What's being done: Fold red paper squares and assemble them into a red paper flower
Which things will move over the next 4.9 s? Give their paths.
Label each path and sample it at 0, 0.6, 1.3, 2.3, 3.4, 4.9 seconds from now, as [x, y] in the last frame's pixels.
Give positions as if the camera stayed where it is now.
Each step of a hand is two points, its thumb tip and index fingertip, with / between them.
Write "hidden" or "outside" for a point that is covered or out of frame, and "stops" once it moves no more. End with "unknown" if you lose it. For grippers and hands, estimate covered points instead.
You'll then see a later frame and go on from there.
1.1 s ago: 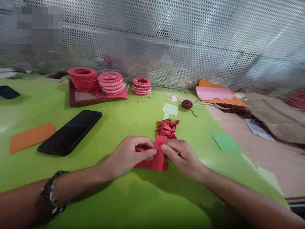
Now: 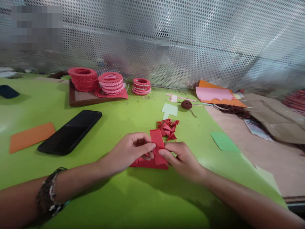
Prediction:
red folding paper: [158, 145] [156, 153] [159, 154] [158, 152] [163, 154] [155, 150]
left hand: [157, 145]/[156, 150] [157, 146]/[155, 150] [158, 154]/[161, 160] [155, 147]/[154, 159] [162, 157]/[163, 157] [161, 157]/[160, 141]
right hand: [158, 150]/[163, 162] [162, 158]/[159, 161] [163, 149]/[167, 159] [161, 147]/[162, 162] [155, 167]/[160, 140] [161, 146]/[165, 153]

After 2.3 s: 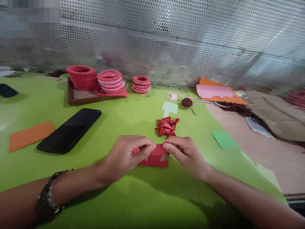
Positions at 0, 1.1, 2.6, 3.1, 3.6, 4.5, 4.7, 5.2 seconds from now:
red folding paper: [158, 150] [163, 152] [155, 148] [155, 147] [155, 140] [160, 149] [156, 152] [154, 153]
left hand: [154, 146]/[153, 157] [162, 155]/[163, 155] [160, 155]/[160, 139] [161, 155]/[160, 139] [157, 146]/[153, 129] [158, 146]/[159, 155] [156, 145]/[161, 155] [158, 147]/[158, 158]
right hand: [160, 145]/[162, 160] [155, 165]/[160, 138] [161, 144]/[164, 151] [161, 143]/[164, 149] [160, 146]/[163, 150] [168, 147]/[164, 150] [170, 153]/[163, 160] [163, 154]/[164, 163]

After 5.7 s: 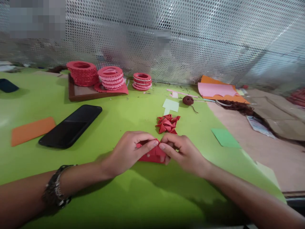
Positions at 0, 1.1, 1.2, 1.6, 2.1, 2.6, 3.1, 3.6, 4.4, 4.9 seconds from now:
red folding paper: [157, 149] [156, 148] [158, 141] [155, 142] [154, 142] [153, 143] [154, 140] [152, 139] [155, 143] [159, 146]
left hand: [158, 143]/[156, 153] [155, 137]/[160, 142] [155, 137]/[161, 150] [157, 146]/[153, 159] [158, 145]/[156, 158] [158, 146]/[153, 162] [158, 143]/[154, 157] [160, 142]/[155, 153] [158, 146]/[155, 158] [158, 154]/[153, 163]
right hand: [157, 145]/[163, 154] [163, 148]/[161, 150] [163, 142]/[162, 146] [164, 140]/[160, 145] [166, 137]/[165, 146] [160, 143]/[162, 148] [162, 143]/[164, 146] [166, 154]/[160, 153] [166, 163]/[160, 161] [167, 143]/[169, 145]

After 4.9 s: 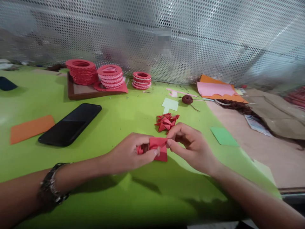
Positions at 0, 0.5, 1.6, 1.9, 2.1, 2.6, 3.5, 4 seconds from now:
red folding paper: [158, 144] [160, 142] [156, 138] [159, 149] [159, 151] [160, 143] [158, 146] [155, 143]
left hand: [157, 151]/[152, 161] [155, 139]/[152, 161] [160, 144]/[159, 142] [158, 137]/[166, 142] [161, 151]/[166, 145] [159, 145]/[154, 157] [157, 144]/[155, 162] [154, 142]/[150, 159]
right hand: [166, 141]/[168, 143] [161, 146]/[163, 142] [161, 140]/[162, 142] [170, 150]/[166, 156] [167, 150]/[164, 156] [165, 139]/[166, 139] [160, 134]/[161, 136] [158, 135]/[158, 135]

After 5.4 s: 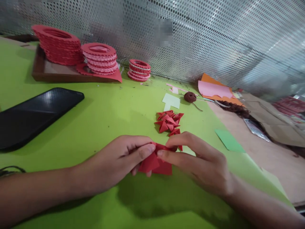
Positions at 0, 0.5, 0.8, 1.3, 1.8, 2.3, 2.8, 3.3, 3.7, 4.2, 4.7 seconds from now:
red folding paper: [152, 158] [152, 169] [153, 169] [154, 170] [154, 172] [150, 157] [151, 157] [152, 153] [154, 155] stops
left hand: [155, 148]/[151, 172] [155, 155]/[143, 178] [155, 157]/[149, 180] [158, 162]/[144, 182] [158, 156]/[151, 179] [162, 168]/[162, 178] [156, 160]/[161, 174] [158, 161]/[157, 183] [159, 159]/[151, 184] [159, 159]/[146, 191] [160, 162]/[155, 188]
right hand: [166, 159]/[163, 155] [156, 165]/[160, 165] [158, 165]/[161, 170] [156, 168]/[165, 177] [166, 175]/[160, 179] [161, 160]/[167, 166] [167, 159]/[163, 162] [164, 156]/[166, 162] [169, 168]/[167, 174] [169, 188]/[157, 180] [169, 177]/[158, 181]

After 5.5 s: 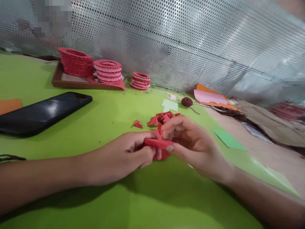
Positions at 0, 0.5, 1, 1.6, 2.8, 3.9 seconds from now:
left hand: [152, 153]/[151, 162] [159, 144]/[161, 159] [160, 147]/[156, 159] [158, 147]/[153, 161] [160, 151]/[153, 165] [162, 149]/[159, 162]
right hand: [163, 146]/[164, 139] [164, 150]/[161, 133] [171, 158]/[166, 159] [168, 159]/[170, 162] [164, 146]/[168, 146] [162, 146]/[156, 137]

